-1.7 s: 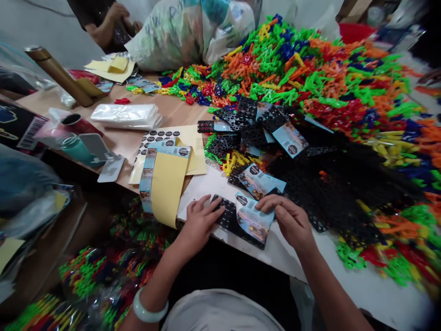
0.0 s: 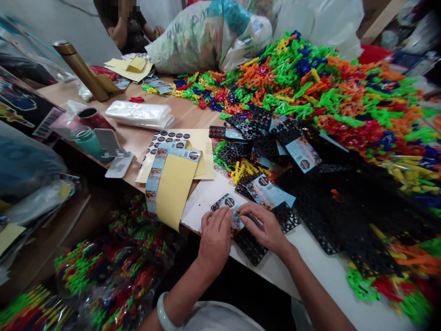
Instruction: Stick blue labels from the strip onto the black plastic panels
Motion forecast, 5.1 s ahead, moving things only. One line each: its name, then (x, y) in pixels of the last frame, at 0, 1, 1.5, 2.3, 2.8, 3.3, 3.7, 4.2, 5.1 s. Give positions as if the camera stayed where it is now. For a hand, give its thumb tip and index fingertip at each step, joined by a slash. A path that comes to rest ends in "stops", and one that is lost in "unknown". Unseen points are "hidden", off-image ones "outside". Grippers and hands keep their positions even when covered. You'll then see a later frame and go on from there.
label strip with yellow backing: (173, 187) (173, 187) (173, 187) (176, 187) (189, 203) (190, 210) (209, 230) (213, 237) (165, 185)
black plastic panel: (243, 232) (243, 232) (241, 221) (275, 201) stops
blue label: (232, 211) (238, 214) (236, 215) (267, 188) stops
black plastic panel: hidden hidden hidden hidden (378, 189) (314, 216) (259, 240) stops
blue label: hidden hidden hidden hidden hidden hidden (211, 200) (215, 204) (292, 189)
left hand: (228, 224)/(235, 212) (237, 227)/(232, 207) (233, 242)/(249, 230) (176, 160)/(172, 160) (186, 175)/(186, 176) (185, 186)/(186, 184) (206, 210)/(212, 209) (213, 218)/(218, 217) (149, 152)/(150, 150)
right hand: (244, 219)/(241, 220) (240, 242)/(244, 219) (245, 241)/(247, 222) (363, 190)/(386, 178) (398, 186)/(399, 179) unknown

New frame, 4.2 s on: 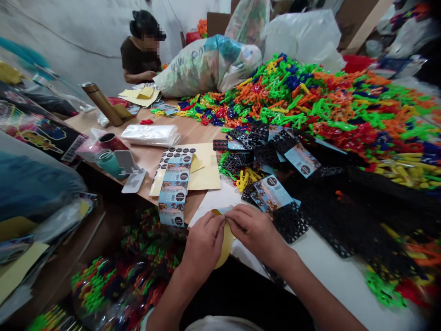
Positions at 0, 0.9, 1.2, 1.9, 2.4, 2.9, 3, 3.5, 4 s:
label strip with yellow backing: (225, 243) (178, 196) (185, 197) (199, 199) stops
blue label: (224, 211) (293, 192) (258, 226) (258, 229) (258, 226) (258, 227) (257, 227) (285, 185) (285, 185)
left hand: (223, 223)/(228, 223) (164, 167)/(165, 165) unknown
right hand: (231, 219)/(225, 221) (308, 194)/(304, 190) (280, 227)/(272, 232) (277, 231)/(270, 235) (277, 232)/(270, 236) (277, 232)/(270, 236) (278, 233)/(270, 237) (295, 239)/(278, 236) (266, 267)/(268, 236)

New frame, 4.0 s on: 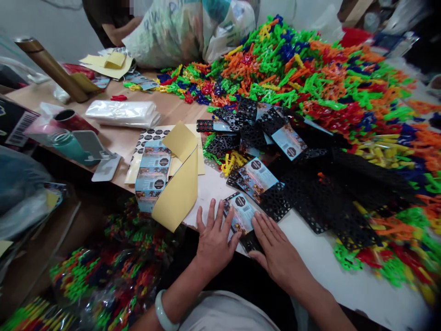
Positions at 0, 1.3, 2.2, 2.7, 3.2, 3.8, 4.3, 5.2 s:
label strip with yellow backing: (179, 187) (212, 212) (236, 275) (257, 253) (241, 238) (227, 284) (224, 326) outside
black plastic panel: hidden hidden hidden hidden (342, 178) (230, 194) (210, 200) (210, 200)
blue label: hidden hidden hidden hidden (226, 199) (235, 246) (235, 251) (240, 224)
left hand: (240, 234)/(235, 210) (206, 217)/(210, 205) (228, 250)/(226, 232) (228, 241)/(215, 216) (235, 228)/(225, 215) (217, 255)/(216, 265) (219, 270)/(230, 268) (238, 249)/(246, 249)
right hand: (246, 247)/(249, 218) (222, 214)/(219, 200) (226, 260)/(216, 248) (280, 282)/(269, 258) (344, 171)/(352, 158) (257, 211)/(238, 203) (241, 234)/(234, 210) (245, 247)/(237, 245)

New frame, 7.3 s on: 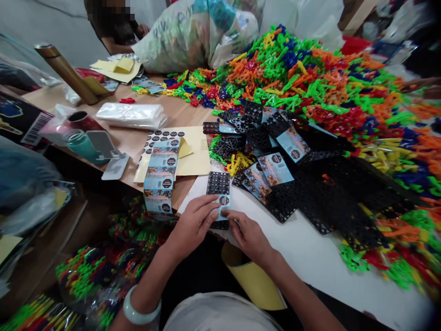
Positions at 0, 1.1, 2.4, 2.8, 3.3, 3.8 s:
label strip with yellow backing: (255, 279) (255, 279) (255, 279) (255, 279) (278, 283) outside
black plastic panel: (218, 198) (218, 198) (217, 191) (294, 144) (305, 165) (305, 165)
blue label: (219, 206) (220, 208) (221, 202) (294, 151) (304, 176) (304, 176)
left hand: (216, 214)/(223, 206) (227, 233)/(231, 203) (223, 218)/(224, 202) (242, 254)/(252, 240) (261, 275)/(259, 274) (301, 307)/(297, 294)
right hand: (233, 224)/(225, 218) (231, 236)/(226, 217) (237, 214)/(229, 202) (311, 177)/(316, 161) (253, 309)/(258, 264) outside/(337, 302)

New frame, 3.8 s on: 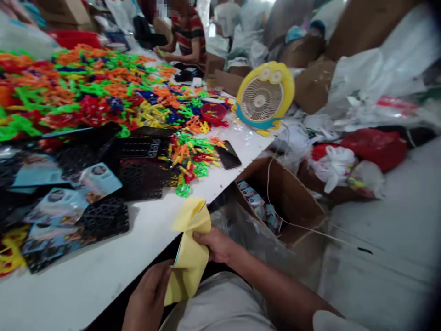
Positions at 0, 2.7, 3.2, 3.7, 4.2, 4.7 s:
black plastic panel: hidden (117, 155) (97, 210) (70, 286) hidden hidden
left hand: (170, 273)/(173, 262) outside outside outside outside outside
right hand: (196, 240)/(182, 236) (135, 160)/(135, 141) unknown

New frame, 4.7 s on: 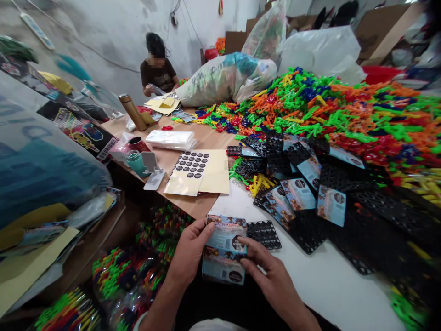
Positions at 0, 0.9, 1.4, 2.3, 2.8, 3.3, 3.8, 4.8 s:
long strip of blue labels: (225, 248) (245, 245) (246, 245) (215, 305) (218, 305) (219, 305) (217, 305) (219, 299)
blue label: (227, 232) (243, 230) (246, 229) (252, 238) (240, 234) stops
left hand: (216, 223)/(222, 215) (242, 252)/(251, 251) (245, 253)/(252, 257) (221, 259)/(226, 249) (227, 272)/(232, 262) (234, 273)/(241, 242) (234, 266)/(234, 233) (232, 261)/(235, 235)
right hand: (244, 260)/(239, 240) (247, 248)/(237, 242) (253, 248)/(245, 247) (273, 232)/(267, 238) (243, 220)/(248, 230) (239, 216)/(243, 226) (237, 218)/(243, 225) (245, 256)/(241, 225)

